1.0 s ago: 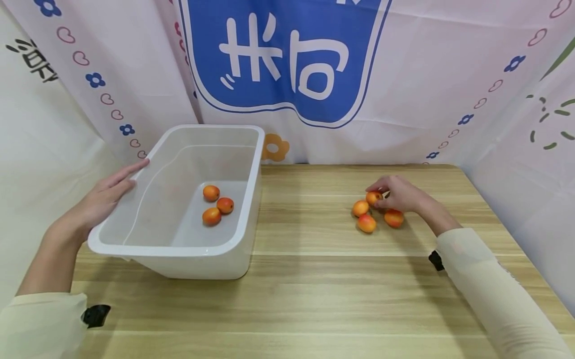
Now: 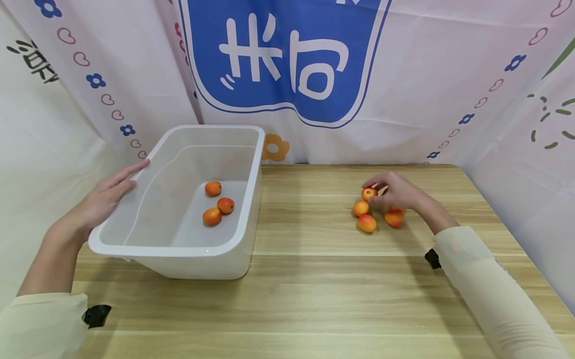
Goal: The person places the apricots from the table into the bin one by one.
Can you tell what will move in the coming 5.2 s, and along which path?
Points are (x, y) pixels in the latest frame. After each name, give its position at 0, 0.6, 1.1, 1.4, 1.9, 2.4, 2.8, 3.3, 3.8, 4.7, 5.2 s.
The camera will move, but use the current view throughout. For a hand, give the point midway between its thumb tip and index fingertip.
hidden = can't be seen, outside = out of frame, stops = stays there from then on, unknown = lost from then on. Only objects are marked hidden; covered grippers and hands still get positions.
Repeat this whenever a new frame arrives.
orange apricot: (369, 194) (363, 187) (347, 180) (335, 176) (317, 168) (298, 159) (277, 153) (250, 158) (224, 164) (204, 181) (198, 187)
right hand: (358, 195) (352, 188) (337, 180) (325, 176) (309, 169) (289, 158) (269, 151) (240, 156) (214, 163) (193, 182) (187, 188)

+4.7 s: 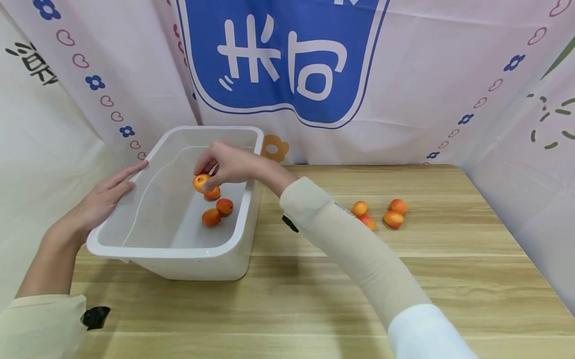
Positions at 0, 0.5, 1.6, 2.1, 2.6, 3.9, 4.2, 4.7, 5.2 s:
orange apricot: (202, 182) (196, 188) (208, 196) (232, 222) (232, 222) (232, 222) hidden hidden hidden
right hand: (191, 183) (186, 189) (196, 196) (194, 191) (196, 177) (322, 176) (337, 189) (350, 203) (346, 206)

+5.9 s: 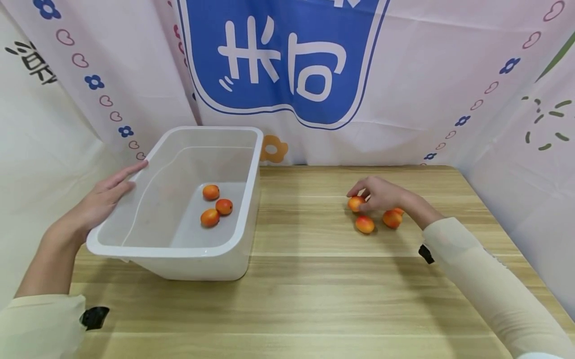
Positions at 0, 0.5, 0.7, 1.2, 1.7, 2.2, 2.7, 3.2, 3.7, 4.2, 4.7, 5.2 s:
orange apricot: (357, 203) (356, 201) (353, 202) (352, 200) (345, 193) (327, 182) (305, 167) (271, 160) (240, 162) (214, 179) (202, 190) (200, 195)
right hand: (345, 203) (346, 202) (342, 204) (339, 202) (333, 193) (316, 183) (294, 168) (260, 161) (229, 162) (204, 178) (192, 189) (189, 193)

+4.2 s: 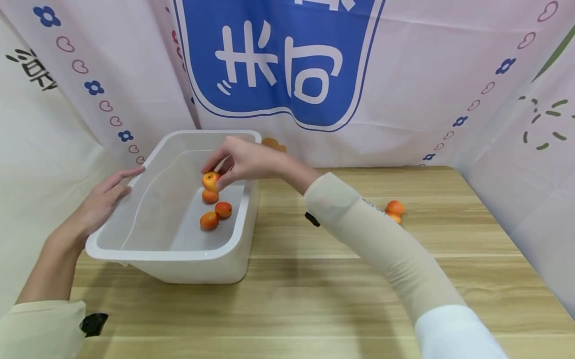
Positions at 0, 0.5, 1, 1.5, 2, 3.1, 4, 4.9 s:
orange apricot: (212, 182) (200, 193) (198, 198) (202, 201) (204, 204) (225, 221) hidden hidden
right hand: (202, 181) (190, 192) (188, 196) (192, 198) (193, 203) (198, 205) (197, 177) (267, 168)

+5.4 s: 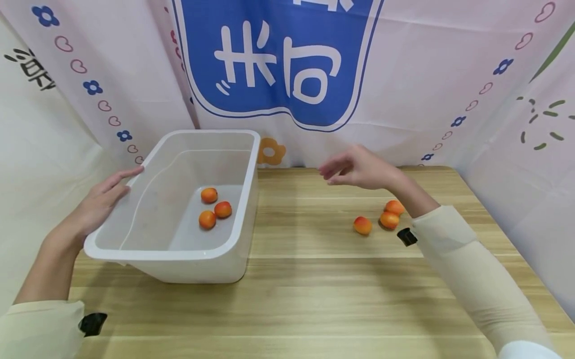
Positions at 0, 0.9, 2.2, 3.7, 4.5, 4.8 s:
orange apricot: (394, 208) (394, 208) (390, 197) (370, 187) (327, 173) (308, 170)
right hand: (316, 178) (372, 195) (378, 197) (356, 188) (315, 174) (297, 172)

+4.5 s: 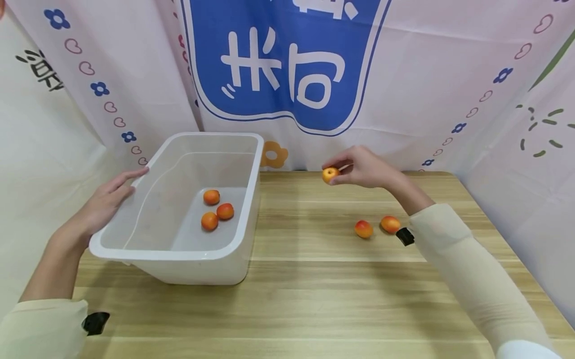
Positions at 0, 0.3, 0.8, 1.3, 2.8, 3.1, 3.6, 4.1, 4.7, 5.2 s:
orange apricot: (331, 176) (312, 173) (284, 167) (256, 168) (203, 191) (203, 194) (196, 198) (199, 201) (208, 201) (210, 203)
right hand: (318, 177) (300, 174) (272, 169) (243, 169) (191, 192) (191, 195) (184, 200) (186, 201) (196, 203) (199, 204)

